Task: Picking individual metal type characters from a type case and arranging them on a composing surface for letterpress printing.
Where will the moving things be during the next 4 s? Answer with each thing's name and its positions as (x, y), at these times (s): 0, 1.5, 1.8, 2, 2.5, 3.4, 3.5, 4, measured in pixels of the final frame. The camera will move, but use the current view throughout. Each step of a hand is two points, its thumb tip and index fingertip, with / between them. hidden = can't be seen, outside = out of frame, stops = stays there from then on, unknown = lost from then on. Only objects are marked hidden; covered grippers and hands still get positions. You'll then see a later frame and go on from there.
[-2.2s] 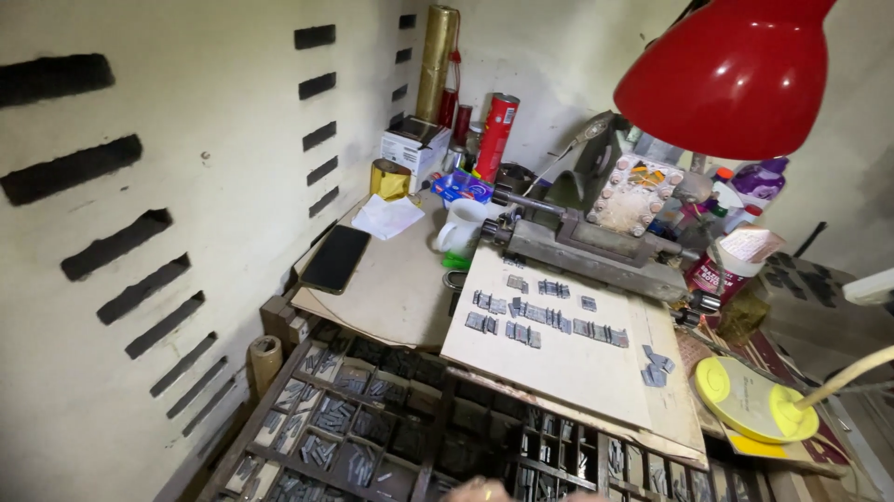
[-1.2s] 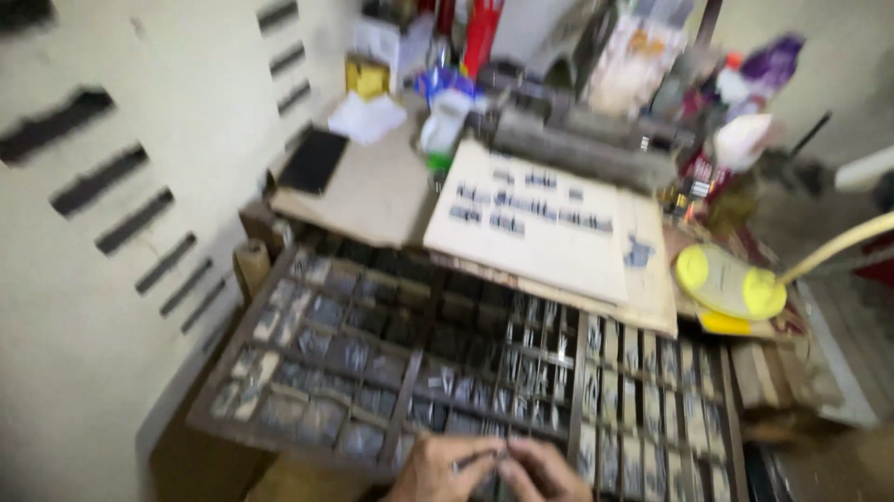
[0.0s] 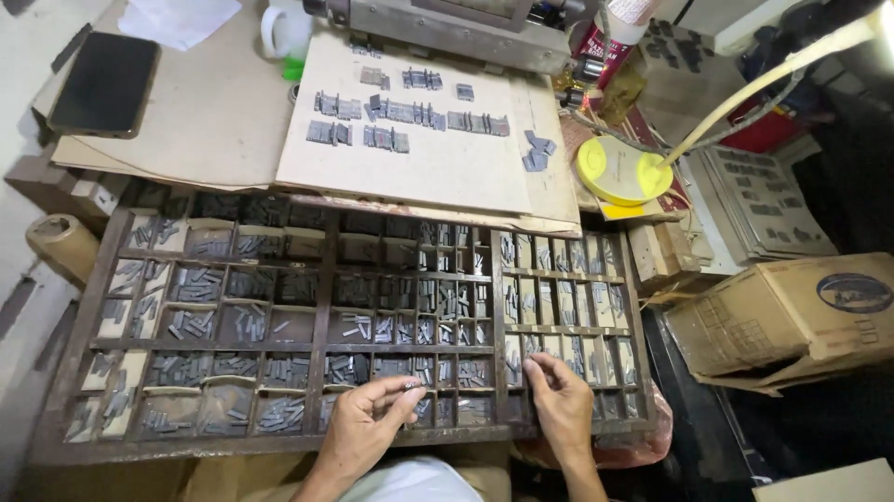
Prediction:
small bunch of metal type: (408, 388) (413, 399) (418, 410) (420, 411) (432, 403) (414, 402) stops
left hand: (420, 398)/(422, 380) (426, 405)/(430, 386) (429, 413)/(434, 390) (429, 415)/(434, 393) (429, 414)/(434, 397) (422, 408)/(426, 384) (422, 407)/(425, 386) (430, 410)/(432, 392)
right hand: (528, 369)/(528, 358) (516, 355)/(512, 342) (440, 419)/(432, 395) (435, 420)/(430, 399) (449, 404)/(449, 398) (424, 413)/(418, 385) (425, 408)/(420, 394) (602, 366)/(600, 358)

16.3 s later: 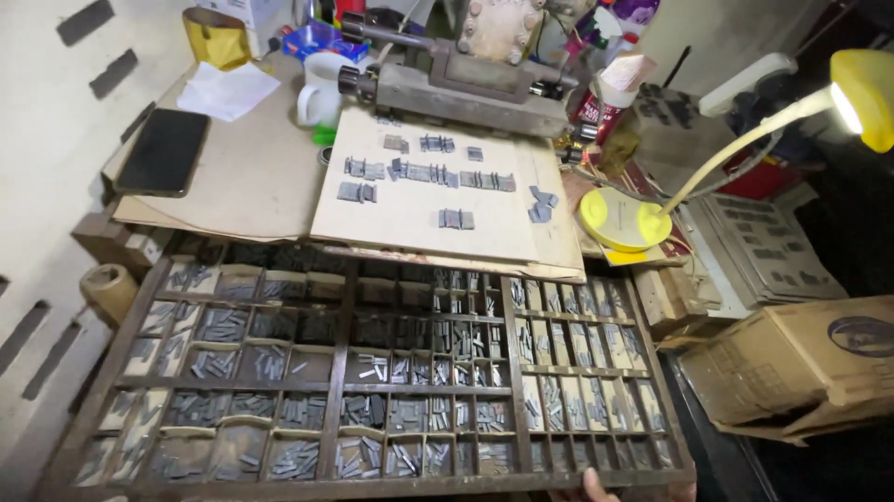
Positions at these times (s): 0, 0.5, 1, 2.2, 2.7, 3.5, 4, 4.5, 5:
wooden type case with pale dividers: (391, 370) (396, 311) (416, 294) stops
dark wooden type case: hidden (383, 400) (383, 400) (406, 361) (385, 368) stops
thin metal type piece: hidden hidden hidden hidden hidden (457, 384) (432, 359) (395, 321) hidden
left hand: (138, 465)/(149, 439) (183, 349)/(184, 327) (237, 316)/(239, 310) (288, 347)/(284, 328) unknown

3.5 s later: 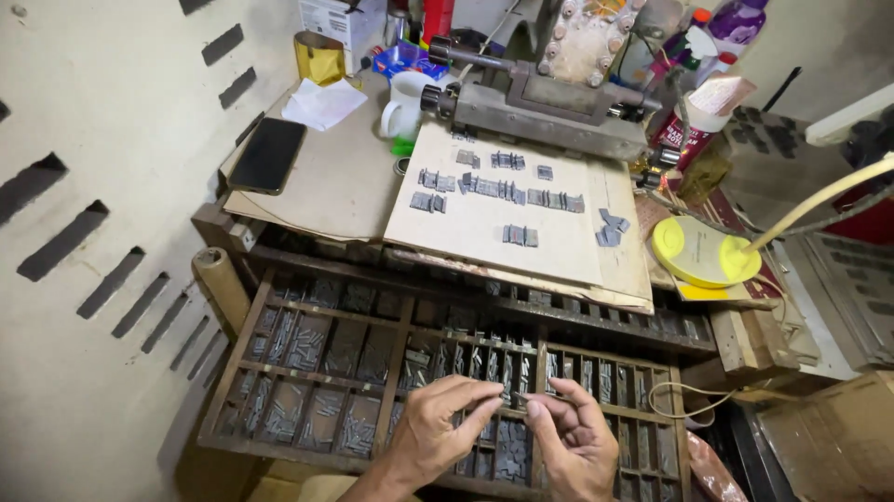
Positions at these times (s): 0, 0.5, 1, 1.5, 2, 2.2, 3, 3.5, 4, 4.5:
short row of metal type: (520, 236) (520, 236) (520, 236) (520, 236) (520, 236) (520, 236) (520, 236) (513, 236) (507, 236) (500, 237)
short row of metal type: (427, 202) (427, 202) (427, 202) (427, 202) (427, 202) (427, 202) (427, 202) (427, 202) (434, 214) (469, 229)
thin metal type piece: (514, 396) (494, 366) (465, 323) hidden hidden hidden hidden hidden hidden hidden
left hand: (500, 406)/(504, 386) (516, 397)/(525, 407) (468, 334)/(474, 315) (450, 226)/(463, 213) (500, 245)/(509, 236) (489, 246)/(506, 231) (440, 202)/(480, 158) (392, 215)/(406, 174) (427, 223)/(445, 202) (467, 241)/(487, 206)
right hand: (532, 410)/(551, 380) (523, 388)/(544, 367) (493, 364)/(502, 318) (570, 273)/(584, 224) (541, 262)/(532, 193) (536, 262)/(529, 193) (517, 251)/(516, 209) (481, 228)/(478, 214) (456, 222)/(453, 208) (524, 250)/(501, 205)

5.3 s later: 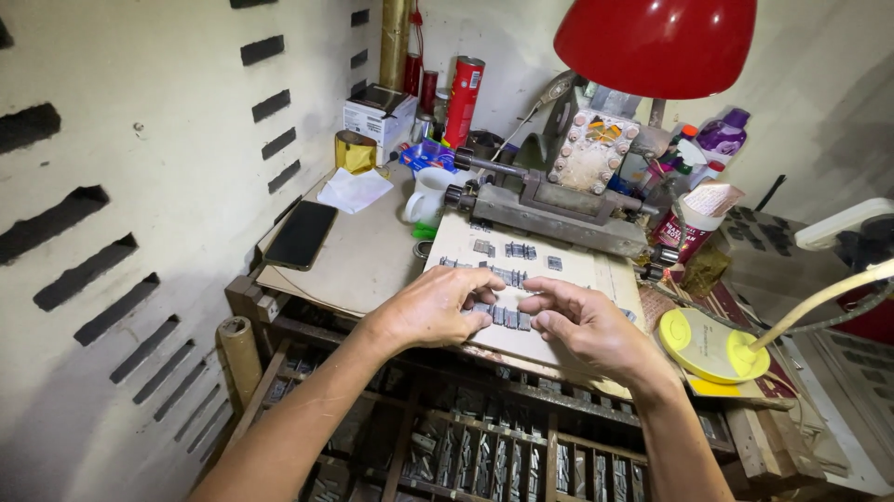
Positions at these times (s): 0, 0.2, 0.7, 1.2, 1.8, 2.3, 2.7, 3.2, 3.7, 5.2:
short row of metal type: (518, 321) (519, 322) (510, 316) (501, 313) (503, 315) (507, 315) (506, 315) (504, 314) (504, 315) (519, 321)
left hand: (486, 318)/(499, 296) (488, 317)/(502, 298) (470, 312)/(495, 287) (463, 298)/(490, 285) (461, 298)/(489, 287) (461, 298)/(490, 287) (460, 300)/(490, 287) (461, 302)/(489, 289) (462, 303)/(489, 289) (482, 322)/(503, 282)
right hand: (545, 317)/(523, 281) (542, 322)/(523, 284) (518, 327)/(508, 278) (503, 321)/(499, 301) (518, 307)/(497, 288) (520, 320)/(506, 298) (512, 324)/(503, 303) (502, 322)/(498, 307) (503, 325)/(500, 310) (597, 308)/(588, 299)

